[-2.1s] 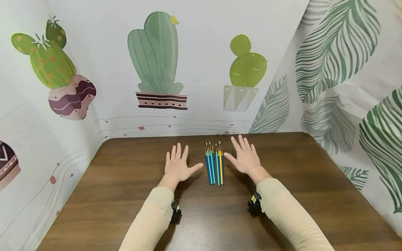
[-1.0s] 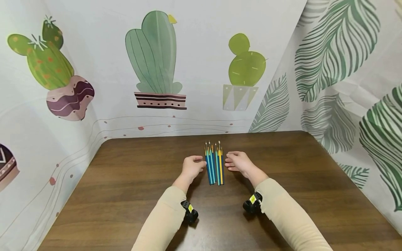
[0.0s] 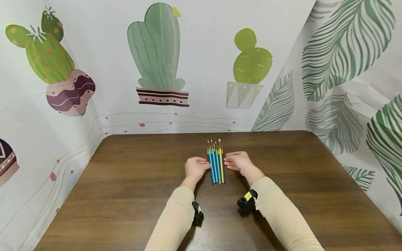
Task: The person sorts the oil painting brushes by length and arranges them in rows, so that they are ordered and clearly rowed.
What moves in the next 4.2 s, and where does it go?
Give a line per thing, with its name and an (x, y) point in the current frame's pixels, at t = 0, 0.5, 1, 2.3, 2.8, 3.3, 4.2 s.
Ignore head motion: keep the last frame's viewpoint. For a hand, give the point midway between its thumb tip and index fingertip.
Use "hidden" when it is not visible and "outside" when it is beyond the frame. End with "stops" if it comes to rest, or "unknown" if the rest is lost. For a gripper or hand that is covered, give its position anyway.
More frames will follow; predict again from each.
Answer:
dark blue paintbrush: (224, 165) (224, 165) (223, 165) (242, 153) (248, 151) (253, 147) (255, 146)
right hand: (227, 157) (225, 157) (222, 158) (243, 148) (250, 144) (254, 142) (256, 141)

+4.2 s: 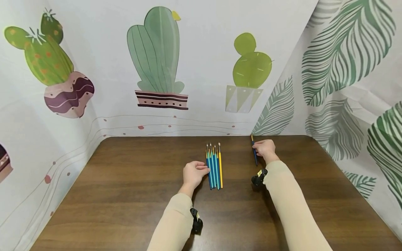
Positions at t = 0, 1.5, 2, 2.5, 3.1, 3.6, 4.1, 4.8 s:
right hand: (255, 145) (256, 144) (254, 144) (249, 146) (241, 151) (235, 153) (230, 154) (225, 155)

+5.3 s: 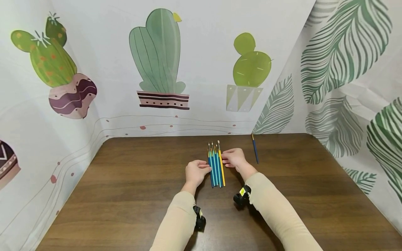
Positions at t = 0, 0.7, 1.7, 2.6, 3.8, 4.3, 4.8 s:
long yellow paintbrush: (222, 164) (222, 163) (231, 165) (243, 169) (261, 182) (263, 186) (268, 189)
right hand: (223, 154) (220, 154) (230, 152) (241, 152) (259, 163) (261, 168) (264, 173)

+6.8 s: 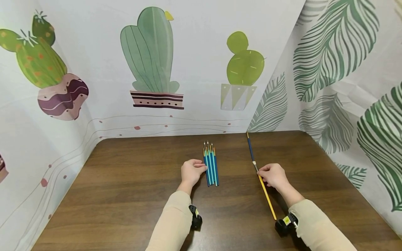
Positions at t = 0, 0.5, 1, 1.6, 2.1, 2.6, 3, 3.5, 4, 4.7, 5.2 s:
long yellow paintbrush: (264, 190) (261, 177) stops
right hand: (259, 174) (260, 172) (255, 164) (244, 160) (237, 159) (229, 158) (224, 157) (219, 158) (218, 158) (215, 159) (214, 160)

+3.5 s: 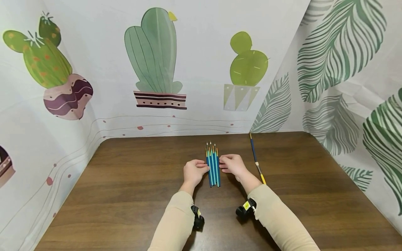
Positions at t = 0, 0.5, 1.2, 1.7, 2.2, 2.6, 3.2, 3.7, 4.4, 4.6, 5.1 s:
dark blue paintbrush: (219, 167) (219, 167) (219, 167) (219, 167) (221, 167) (223, 167) (229, 164) (234, 163) (239, 160) (242, 159) (249, 155)
right hand: (221, 158) (221, 158) (217, 159) (217, 161) (218, 160) (221, 158) (228, 155) (231, 155) (237, 154) (240, 152) (248, 146)

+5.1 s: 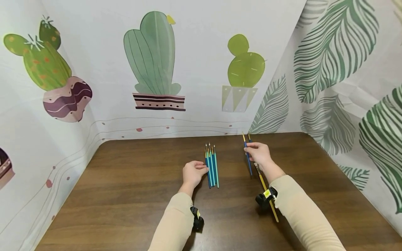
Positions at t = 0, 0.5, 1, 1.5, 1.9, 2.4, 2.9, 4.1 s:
dark blue paintbrush: (247, 155) (251, 150) (253, 146) (252, 145) (252, 144) (252, 145) (252, 146) (252, 142)
right hand: (247, 147) (252, 143) (255, 140) (254, 140) (253, 141) (253, 143) (253, 144) (255, 139)

